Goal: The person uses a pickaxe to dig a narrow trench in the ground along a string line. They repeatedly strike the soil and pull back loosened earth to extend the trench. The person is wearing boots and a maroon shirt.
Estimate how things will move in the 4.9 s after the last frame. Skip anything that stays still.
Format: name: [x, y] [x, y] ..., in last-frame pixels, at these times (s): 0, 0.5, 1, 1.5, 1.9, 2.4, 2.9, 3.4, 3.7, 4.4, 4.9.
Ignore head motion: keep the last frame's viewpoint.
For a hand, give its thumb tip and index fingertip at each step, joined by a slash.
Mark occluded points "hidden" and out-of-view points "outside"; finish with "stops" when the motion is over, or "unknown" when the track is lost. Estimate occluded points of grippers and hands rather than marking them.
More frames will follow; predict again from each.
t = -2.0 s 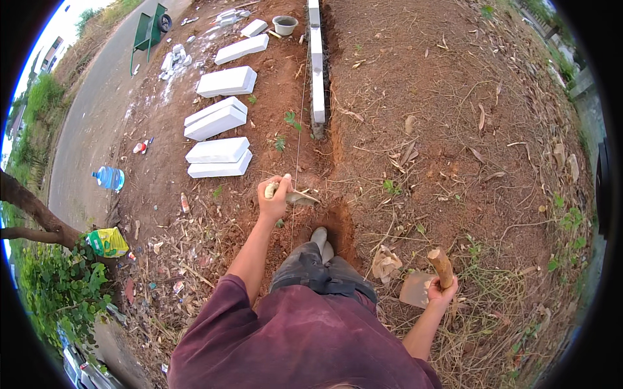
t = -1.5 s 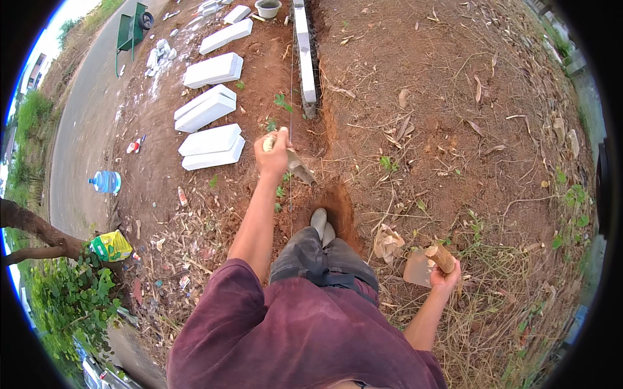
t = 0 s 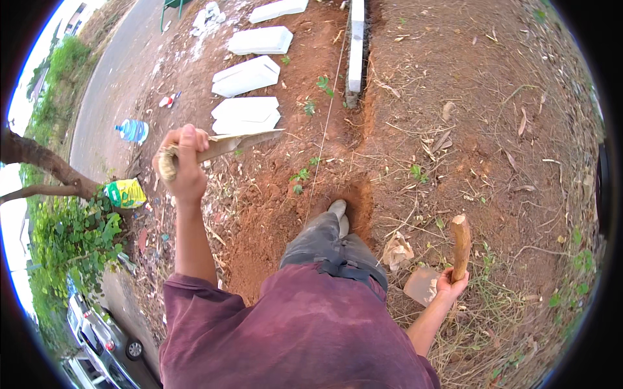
wooden-handled hoe: [456, 269] [459, 271] [440, 298] [405, 321] [410, 327] [410, 327] [376, 326] [342, 320] [354, 297] [394, 279] [344, 161]
split bamboo stick: [219, 146] [171, 242] [163, 275] [200, 295] [202, 311] [190, 293] [238, 240] stops
left hand: [186, 125]/[194, 141] [137, 249]/[149, 249] [148, 273]/[157, 273] [215, 297]/[210, 296] [205, 307]/[202, 306] [211, 314]/[205, 310] [269, 320]/[271, 304] [279, 353]/[285, 340] [293, 346]/[293, 334] [317, 327]/[309, 320] [342, 215]/[336, 214]
right hand: [467, 268]/[463, 265] [465, 273]/[460, 268] [451, 300]/[445, 294] [416, 317]/[413, 314] [418, 324]/[415, 320] [418, 325]/[415, 321] [389, 322]/[391, 322] [343, 309]/[351, 307] [340, 295]/[353, 288] [343, 310]/[357, 302] [327, 185]/[335, 181]

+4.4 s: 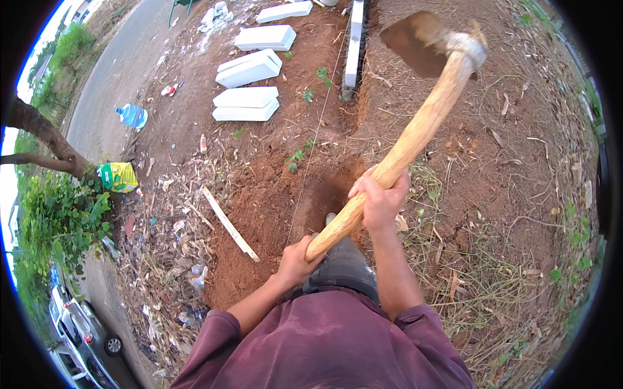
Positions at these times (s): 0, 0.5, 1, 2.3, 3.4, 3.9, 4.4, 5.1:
wooden-handled hoe: [409, 148] [345, 103] [316, 138] [324, 170] [333, 145] [347, 141] [327, 184] [318, 157]
left hand: [326, 249]/[317, 240] [343, 158]/[337, 159] [323, 197]/[319, 195] [322, 223]/[320, 221] [329, 194]/[327, 193] [330, 189]/[327, 186] [323, 235]/[321, 233] [325, 211]/[323, 208]
right hand: [365, 174]/[379, 160] [330, 123]/[337, 120] [305, 171]/[309, 167] [314, 198]/[318, 196] [323, 171]/[325, 171] [323, 166]/[326, 164] [316, 210]/[319, 208] [312, 186]/[316, 184]

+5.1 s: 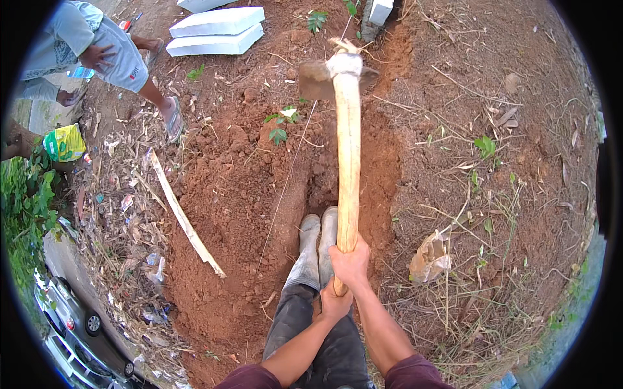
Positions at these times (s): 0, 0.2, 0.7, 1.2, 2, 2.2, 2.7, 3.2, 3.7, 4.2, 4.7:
wooden-handled hoe: [349, 160] [441, 108] [379, 170] [369, 164] [359, 183] [416, 154] [360, 189] [386, 116] [431, 117] [394, 153] [377, 120]
left hand: [353, 278]/[348, 271] [367, 219]/[360, 212] [351, 278]/[344, 273] [353, 256]/[348, 250] [346, 289]/[339, 283] [362, 269]/[355, 260] [343, 293]/[335, 288] [362, 218]/[358, 212] [367, 219]/[360, 212] [356, 268]/[350, 261] [360, 214]/[355, 209]
right hand: [336, 240]/[343, 230] [369, 175]/[374, 176] [346, 237]/[352, 233] [348, 209]/[350, 209] [339, 247]/[342, 246] [361, 232]/[366, 229] [337, 251]/[341, 250] [359, 175]/[363, 175] [369, 177]/[375, 177] [356, 217]/[362, 214] [358, 162]/[361, 165]

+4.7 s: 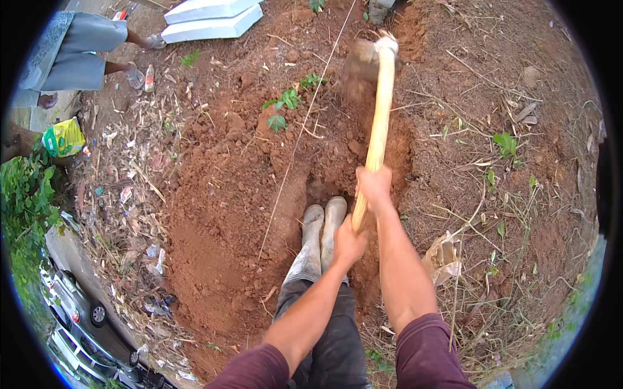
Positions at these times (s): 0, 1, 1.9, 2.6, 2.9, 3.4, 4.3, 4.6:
wooden-handled hoe: [380, 124] [372, 111] [402, 60] [410, 62] [398, 167] [390, 132] [363, 183] [409, 88]
left hand: [358, 230]/[352, 224] [370, 266]/[363, 255] [373, 185]/[367, 180] [376, 171]/[372, 163] [370, 285]/[362, 277] [374, 233]/[368, 226] [347, 311]/[339, 301] [357, 209]/[352, 199]
right hand: [357, 173]/[360, 176] [354, 207]/[364, 198] [363, 125]/[370, 122] [376, 111]/[380, 111] [368, 231]/[373, 228] [370, 176]/[373, 179] [335, 266]/[341, 261] [357, 149]/[360, 151]

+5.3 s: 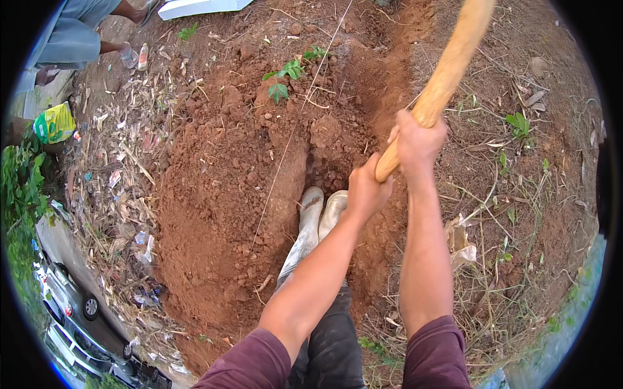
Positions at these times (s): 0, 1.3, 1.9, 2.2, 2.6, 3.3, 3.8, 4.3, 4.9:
wooden-handled hoe: [450, 70] [488, 103] [473, 107] [359, 158] [411, 169] outside [517, 14] [424, 85] [426, 32]
left hand: [387, 182]/[382, 174] [405, 217]/[400, 208] [394, 259]/[386, 249] [359, 261]/[356, 253] [354, 317]/[345, 311] [436, 58]/[428, 49] [469, 154]/[457, 141] [437, 238]/[423, 229] [424, 123]/[414, 118]
right hand: [396, 121]/[402, 123] [420, 163]/[428, 163] [402, 207]/[410, 200] [343, 209]/[351, 205] [353, 270]/[364, 265] outside [479, 58]/[489, 61] [417, 155]/[419, 154] [411, 60]/[414, 61]

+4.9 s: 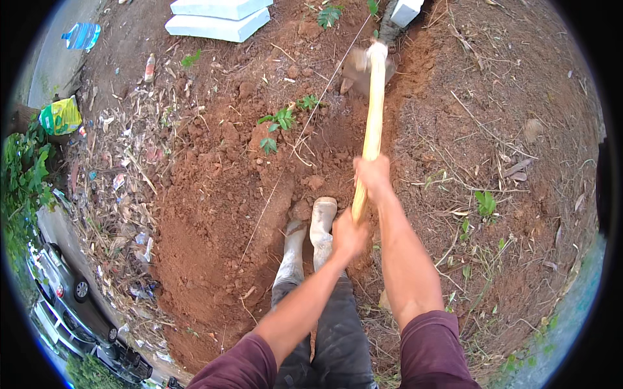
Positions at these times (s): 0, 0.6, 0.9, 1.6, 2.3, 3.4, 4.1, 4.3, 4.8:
wooden-handled hoe: [374, 126] [484, 135] [372, 132] [386, 109] [386, 109] [346, 204] [380, 163] [468, 112] [345, 165]
left hand: [353, 218]/[347, 211] [389, 217]/[382, 210] [358, 228]/[353, 219] [355, 220]/[350, 211] [368, 218]/[363, 209] [323, 321]/[316, 313] [353, 279]/[345, 271] [377, 228]/[369, 220] [347, 282]/[340, 275]
right hand: [352, 160]/[355, 160] [412, 167]/[423, 164] [353, 176]/[357, 175] [357, 167]/[362, 168] [367, 161]/[371, 161] [314, 283]/[321, 276] [352, 225]/[359, 221] [388, 174]/[400, 170] [333, 230]/[338, 224]

